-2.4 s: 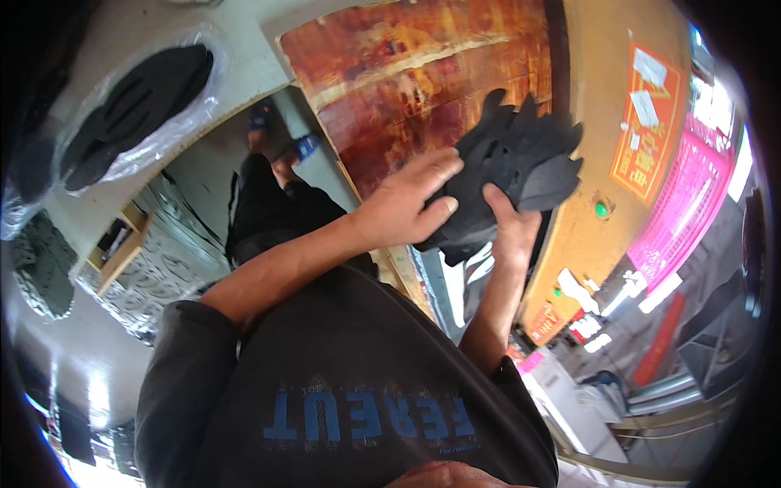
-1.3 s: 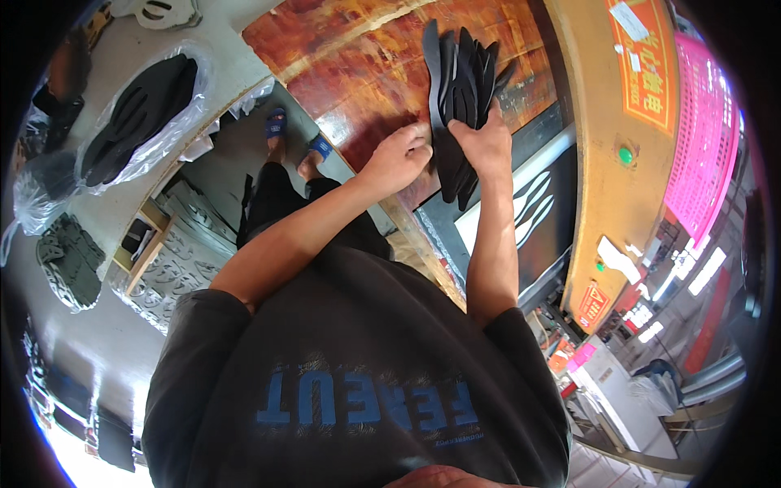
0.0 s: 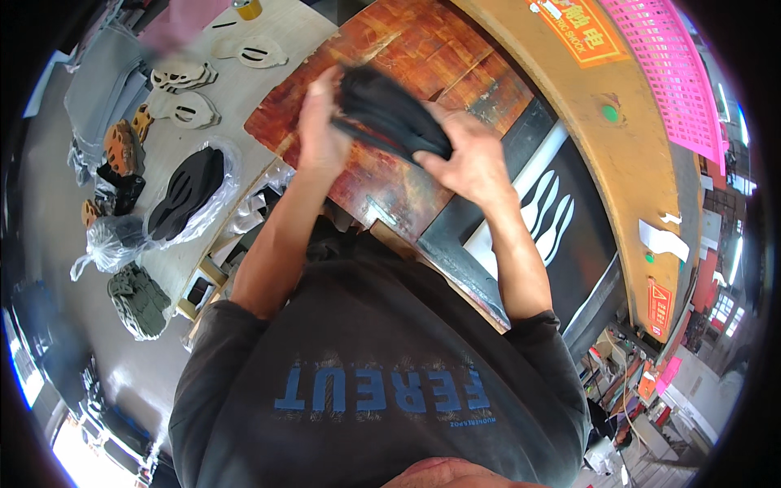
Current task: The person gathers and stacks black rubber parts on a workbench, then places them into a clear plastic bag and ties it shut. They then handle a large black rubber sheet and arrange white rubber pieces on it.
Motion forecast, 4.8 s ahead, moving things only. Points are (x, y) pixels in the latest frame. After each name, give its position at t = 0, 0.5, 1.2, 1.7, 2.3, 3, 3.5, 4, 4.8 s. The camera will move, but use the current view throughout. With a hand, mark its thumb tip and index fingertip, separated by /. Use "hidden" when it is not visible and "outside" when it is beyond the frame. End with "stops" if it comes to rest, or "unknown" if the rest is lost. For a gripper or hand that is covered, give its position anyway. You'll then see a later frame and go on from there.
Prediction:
stack of black rubber parts: (388, 115) (386, 140) (402, 152) (389, 159) (378, 127) (435, 150) (420, 137) (412, 144) (409, 137)
left hand: (310, 85)/(335, 72) (390, 155)/(396, 105) (395, 174)/(414, 121) (382, 169)/(403, 136) (368, 130)/(383, 104) (414, 159)/(436, 146) (408, 180)/(403, 162) (420, 152)/(425, 152) (396, 143)/(405, 148)
right hand: (425, 159)/(430, 110) (416, 166)/(407, 116) (421, 171)/(431, 126) (356, 212)/(364, 203) (477, 343)/(476, 336) (422, 169)/(453, 146) (418, 148)/(459, 117) (405, 164)/(427, 138) (401, 146)/(434, 112)

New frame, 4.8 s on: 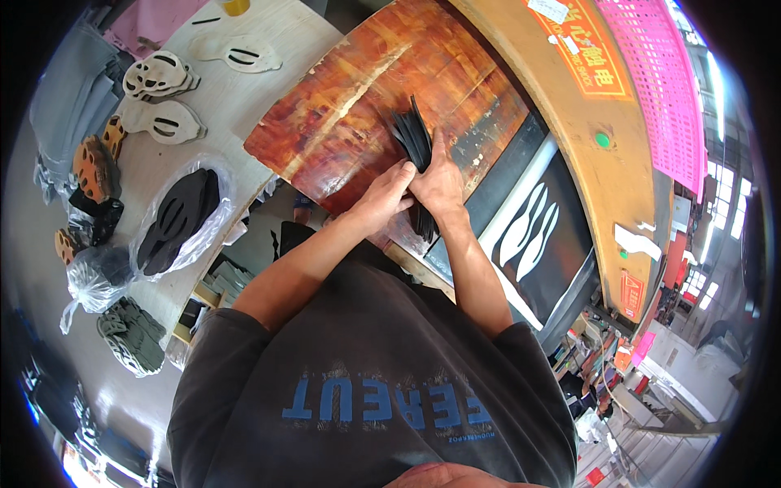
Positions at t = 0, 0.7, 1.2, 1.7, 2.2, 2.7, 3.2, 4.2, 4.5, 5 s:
stack of black rubber parts: (417, 156) (458, 178) (471, 149) (448, 164) (455, 127) (467, 150) (396, 152) (388, 156) (390, 154) (384, 158)
left hand: (409, 165)/(409, 164) (451, 221)/(444, 133) (465, 195)/(466, 172) (443, 172)/(474, 177) (455, 173)/(454, 150) (427, 180)/(427, 122) (370, 173)/(385, 126) (383, 173)/(403, 130) (388, 169)/(425, 135) (388, 172)/(418, 151)
right hand: (410, 166)/(442, 131) (440, 199)/(476, 151) (470, 158)/(501, 122) (437, 143)/(462, 115) (459, 156)/(470, 131) (486, 186)/(481, 140) (450, 146)/(444, 129) (444, 152)/(437, 141) (440, 157)/(432, 151) (475, 154)/(471, 152)

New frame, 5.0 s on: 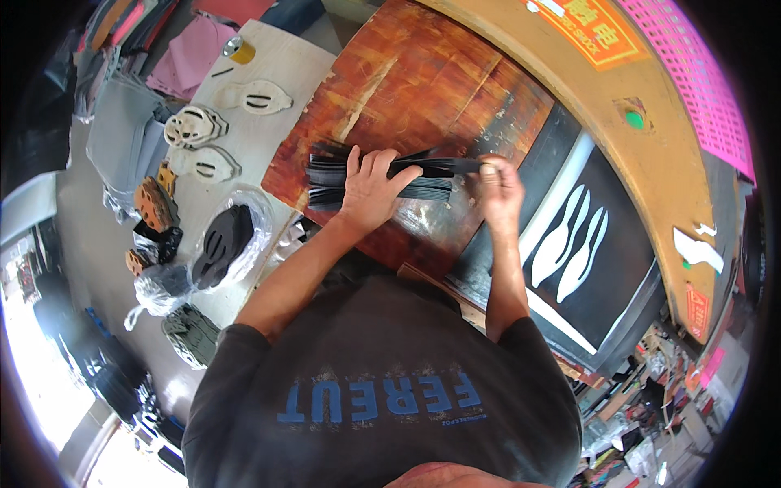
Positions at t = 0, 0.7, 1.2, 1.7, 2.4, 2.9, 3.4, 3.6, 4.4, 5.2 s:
stack of black rubber parts: (388, 181) (382, 187) (394, 181) (412, 175) (426, 179) (405, 158) (352, 171) (316, 191) (221, 306) (180, 270)
single black rubber part: (442, 165) (382, 92) (399, 138) hidden hidden hidden hidden hidden hidden hidden
left hand: (397, 193)/(420, 169) (398, 197)/(409, 169) (397, 207)/(409, 180) (402, 188)/(407, 148) (426, 166)/(469, 171) (419, 217)/(405, 187) (342, 210)/(317, 181) (338, 236)/(300, 200) (222, 304)/(236, 296) (213, 273)/(189, 257)
right hand: (488, 163)/(484, 161) (445, 120)/(446, 113) (447, 181)/(442, 172) (426, 191)/(440, 156) (420, 148)/(457, 111) (440, 160)/(443, 136) (388, 171)/(350, 157) (373, 185)/(336, 170) (259, 243)/(264, 225) (220, 224)/(216, 205)

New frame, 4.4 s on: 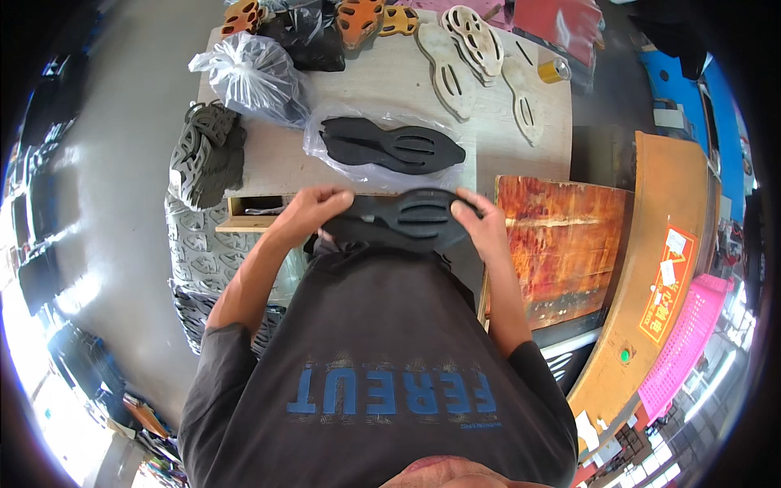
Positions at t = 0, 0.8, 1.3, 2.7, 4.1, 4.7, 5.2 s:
stack of black rubber parts: (397, 220) (401, 133) (422, 139) (390, 130) (390, 130) hidden hidden
clear plastic bag holding black parts: (388, 149) (388, 149) (388, 149) (394, 150) (393, 134) (318, 109) (288, 144)
left hand: (351, 196)/(353, 197) (371, 157)/(371, 114) (370, 146)/(364, 115) (314, 106)/(322, 120) (234, 137)/(271, 120) (213, 111)/(252, 62) (386, 168)/(390, 111)
right hand: (454, 204)/(457, 191) (442, 145)/(453, 127) (456, 111)/(452, 115) (488, 147)/(487, 154) (594, 171)/(588, 143) (629, 183)/(614, 155) (344, 166)/(306, 156)

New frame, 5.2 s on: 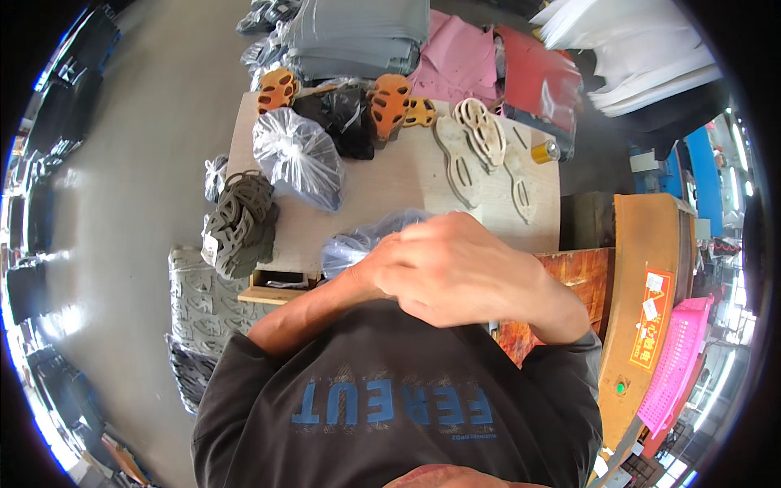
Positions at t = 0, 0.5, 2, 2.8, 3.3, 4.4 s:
clear plastic bag holding black parts: (372, 244) (374, 255) (368, 257) (385, 249) (381, 251) (379, 259)
left hand: (440, 264)/(439, 216) (383, 208)/(398, 202) (409, 218)/(406, 204) (398, 211)/(388, 207) (356, 225)/(358, 221) (387, 219)/(396, 193)
right hand: (425, 268)/(401, 260) (408, 237)/(400, 235) (418, 193)/(419, 190) (436, 186)/(426, 180) (415, 184)/(411, 181) (424, 210)/(398, 201)

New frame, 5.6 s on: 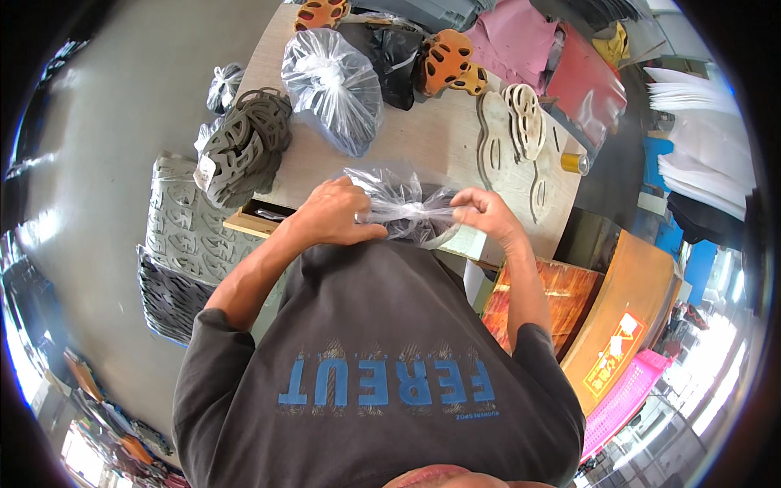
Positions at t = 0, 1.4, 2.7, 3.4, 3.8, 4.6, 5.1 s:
clear plastic bag holding black parts: (405, 211) (363, 211) (347, 227) (361, 182) (359, 187) (361, 177) (360, 179)
knotted clear plastic bag of dark parts: (333, 90) (333, 90) (391, 156) (425, 171) (426, 175) stops
left hand: (372, 224)/(359, 219) (429, 234)/(433, 241) (459, 273)/(429, 277) (444, 179)/(458, 149) (422, 150)/(418, 133) (414, 134)/(407, 114) (419, 128)/(413, 132)
right hand: (456, 216)/(455, 214) (411, 176)/(402, 176) (437, 188)/(433, 187) (433, 174)/(423, 167) (440, 184)/(431, 171) (432, 160)/(426, 143) (412, 154)/(414, 138)

